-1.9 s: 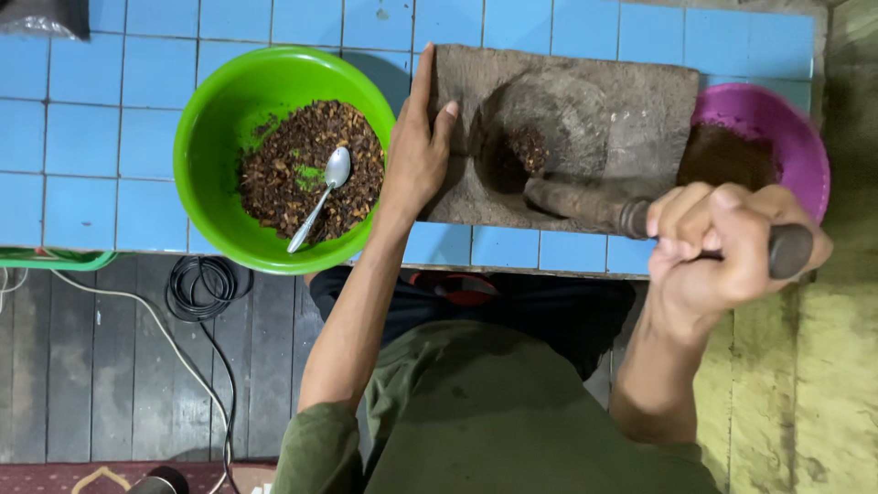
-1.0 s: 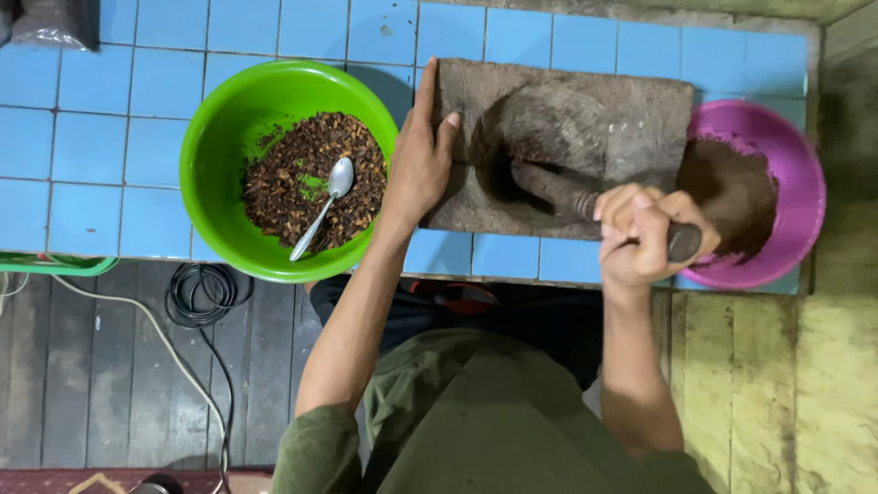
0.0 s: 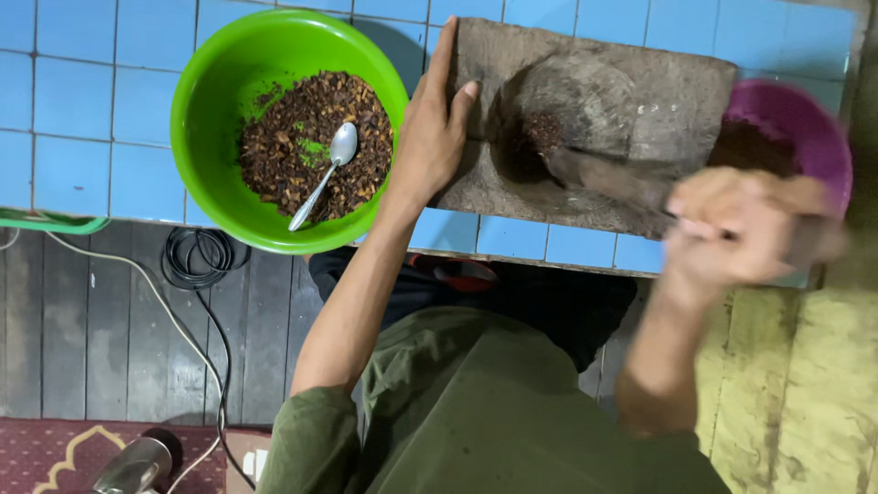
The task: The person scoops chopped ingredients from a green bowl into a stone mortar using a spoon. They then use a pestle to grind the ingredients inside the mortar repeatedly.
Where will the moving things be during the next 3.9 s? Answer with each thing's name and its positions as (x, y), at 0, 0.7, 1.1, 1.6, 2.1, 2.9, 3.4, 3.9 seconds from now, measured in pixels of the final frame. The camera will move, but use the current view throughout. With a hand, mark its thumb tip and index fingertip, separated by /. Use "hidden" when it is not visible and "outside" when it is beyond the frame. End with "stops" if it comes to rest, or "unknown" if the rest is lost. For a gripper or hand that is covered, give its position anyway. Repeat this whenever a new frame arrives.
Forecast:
dark brown pestle: (658, 198) (599, 193) (630, 231) (615, 228) (636, 209) (666, 204) (681, 206) (645, 201)
right hand: (758, 193)/(734, 216) (636, 189)/(636, 223) (694, 240)/(707, 256) (647, 232)/(661, 267) (695, 212)/(715, 225) (760, 198)/(750, 213) (792, 192)/(770, 228) (721, 190)/(711, 222)

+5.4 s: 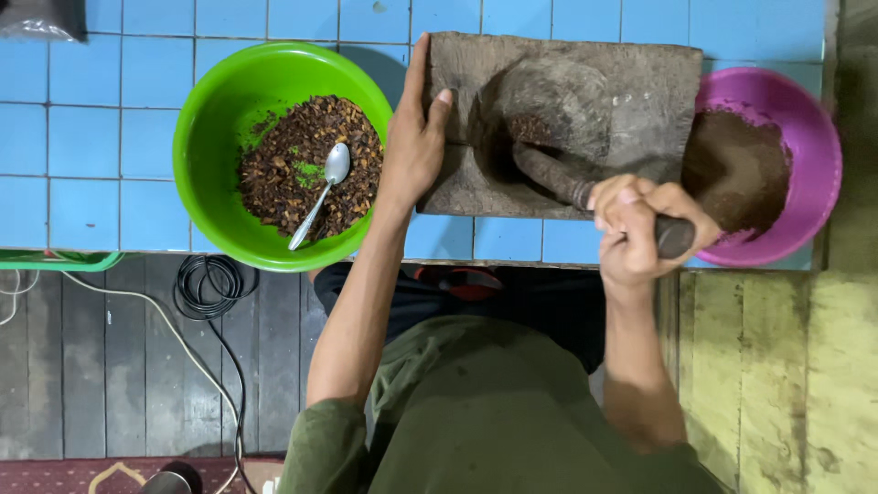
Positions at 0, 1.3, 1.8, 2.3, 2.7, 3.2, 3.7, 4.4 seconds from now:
dark brown pestle: (587, 195) (622, 189) (593, 190) (567, 176) (572, 198) (604, 210) (645, 197) (660, 186)
right hand: (624, 197)/(643, 216) (678, 186)/(685, 202) (634, 180)/(640, 222) (572, 167)/(586, 211) (588, 208)/(601, 225) (636, 200)/(659, 243) (711, 184)/(719, 196) (748, 171)/(734, 203)

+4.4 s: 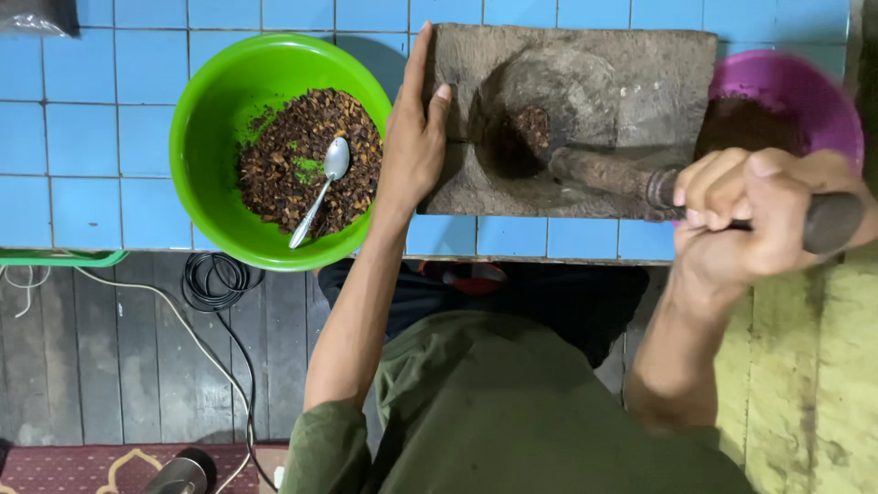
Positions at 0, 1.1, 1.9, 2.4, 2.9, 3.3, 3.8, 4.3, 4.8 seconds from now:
dark brown pestle: (667, 189) (610, 207) (564, 162) (639, 194) (617, 189) (597, 178) (651, 195) (633, 179) (556, 173)
right hand: (760, 176)/(745, 208) (665, 206)/(690, 229) (560, 138)/(569, 185) (710, 172)/(696, 221) (676, 173)/(675, 207) (647, 172)/(637, 210) (729, 184)/(737, 189) (705, 158)/(704, 198) (561, 175)/(564, 212)

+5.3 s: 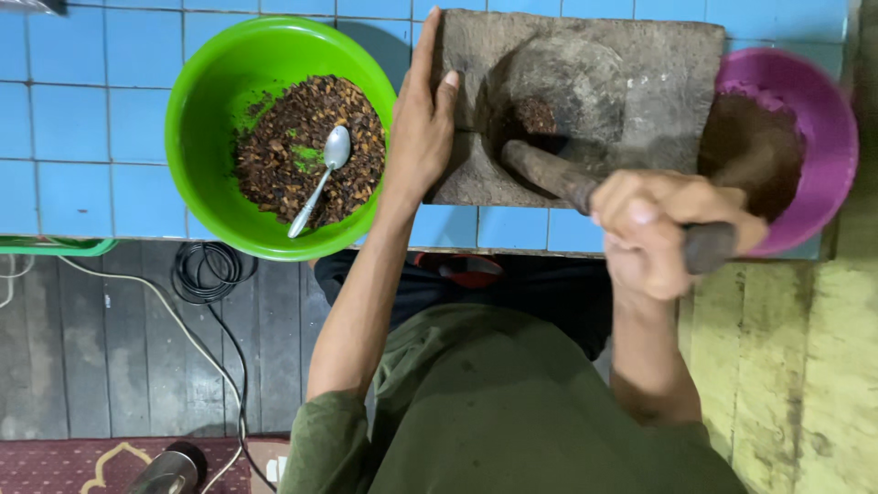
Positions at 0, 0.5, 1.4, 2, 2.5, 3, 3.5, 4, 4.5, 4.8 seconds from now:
dark brown pestle: (595, 196) (630, 185) (682, 176) (689, 167) (643, 179) (611, 167) (580, 162) (630, 202) (641, 185) (622, 166)
right hand: (637, 206)/(644, 232) (693, 180)/(698, 200) (781, 149)/(769, 174) (792, 134)/(783, 168) (714, 156)/(707, 181) (646, 147)/(641, 191) (591, 146)/(607, 194) (682, 200)/(695, 229) (695, 173)/(695, 212) (664, 158)/(671, 170)

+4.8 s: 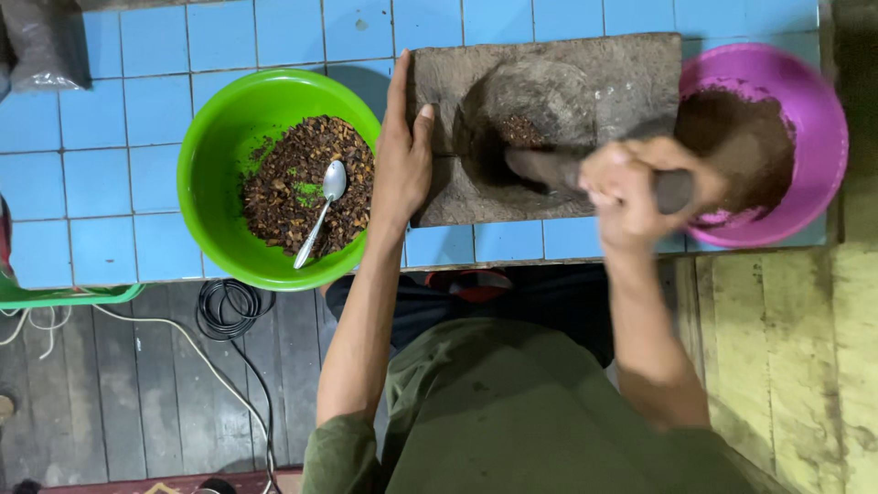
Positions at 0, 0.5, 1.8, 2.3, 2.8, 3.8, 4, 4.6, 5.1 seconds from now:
dark brown pestle: (582, 174) (635, 190) (629, 193) (606, 181) (600, 157) (584, 215) (544, 183) (535, 189) (620, 199)
right hand: (620, 163)/(625, 174) (699, 173)/(738, 168) (694, 186)/(734, 197) (671, 156)/(663, 193) (657, 131)/(657, 177) (626, 214)/(651, 246) (556, 177)/(561, 212) (550, 183)/(564, 226) (689, 180)/(680, 225)

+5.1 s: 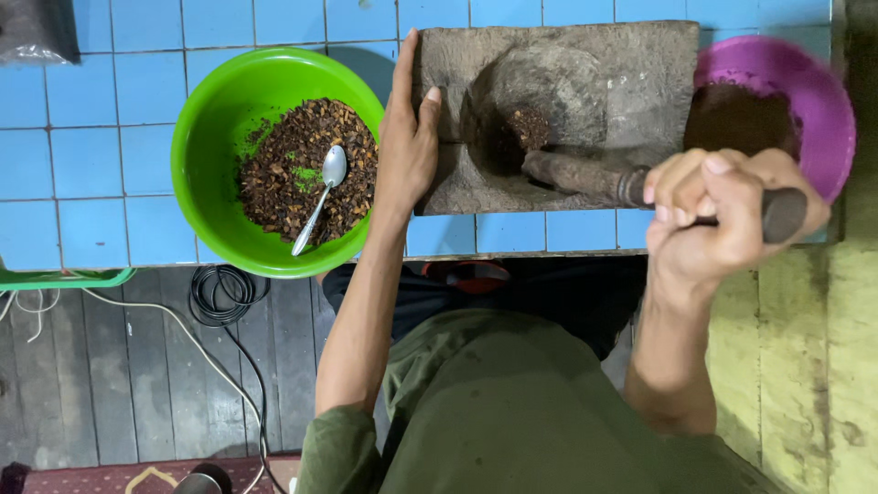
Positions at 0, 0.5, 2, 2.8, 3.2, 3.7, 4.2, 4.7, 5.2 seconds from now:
dark brown pestle: (637, 188) (617, 173) (598, 191) (561, 160) (624, 174) (615, 166) (595, 164) (612, 151) (651, 142)
right hand: (710, 170)/(697, 217) (672, 157)/(669, 191) (655, 187)/(667, 211) (579, 140)/(580, 194) (700, 148)/(694, 185) (684, 143)/(673, 181) (638, 145)/(639, 183) (685, 121)/(682, 160) (757, 120)/(719, 159)

